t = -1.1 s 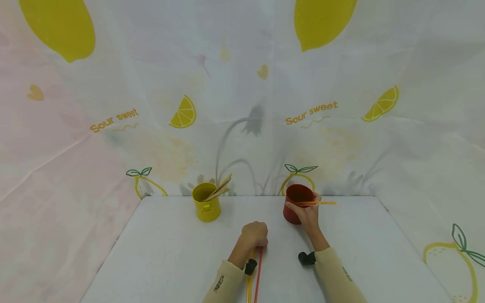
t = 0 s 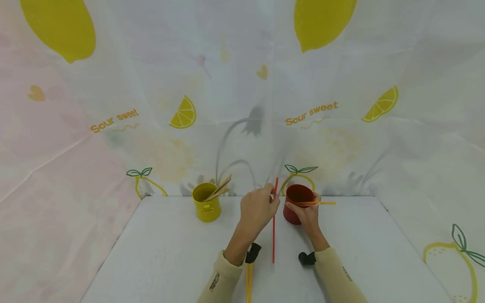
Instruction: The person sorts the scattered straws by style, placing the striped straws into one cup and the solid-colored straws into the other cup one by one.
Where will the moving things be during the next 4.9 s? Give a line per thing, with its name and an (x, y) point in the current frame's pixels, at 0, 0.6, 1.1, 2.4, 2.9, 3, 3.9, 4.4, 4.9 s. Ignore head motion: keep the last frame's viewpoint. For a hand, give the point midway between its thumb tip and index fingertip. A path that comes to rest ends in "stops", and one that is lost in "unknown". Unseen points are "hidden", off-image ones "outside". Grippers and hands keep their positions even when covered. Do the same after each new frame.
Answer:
red straw: (274, 221) (282, 190) (284, 184) (306, 205) (313, 203) stops
left hand: (270, 196) (274, 178) (275, 176) (299, 204) (306, 209) (307, 210) (272, 231) (256, 248) (251, 250)

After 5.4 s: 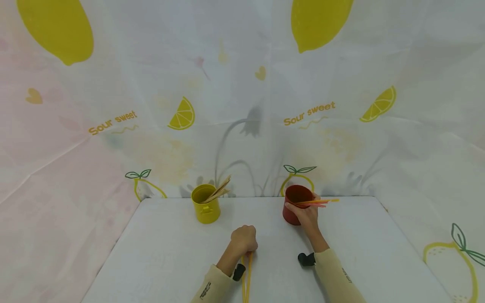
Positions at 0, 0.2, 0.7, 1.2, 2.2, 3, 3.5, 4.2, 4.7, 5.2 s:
yellow straw: (250, 271) (249, 271) (252, 259) (265, 228) (279, 182) (303, 198) (308, 202) stops
yellow straw: (243, 271) (242, 271) (252, 271) (252, 271) (252, 271) (252, 271) (252, 271) (252, 271) (252, 271) (256, 267)
left hand: (246, 248) (246, 248) (252, 235) (261, 198) (268, 172) (297, 201) (294, 201) (262, 229) (253, 246) (245, 247)

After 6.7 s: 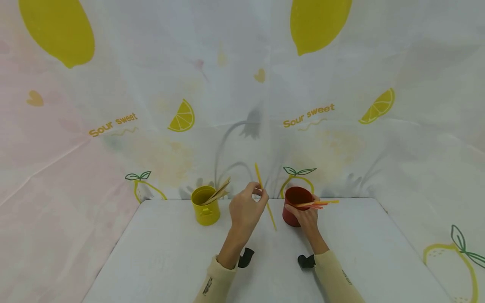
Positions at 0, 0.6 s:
yellow straw: (266, 198) (273, 183)
left hand: (258, 190) (267, 183)

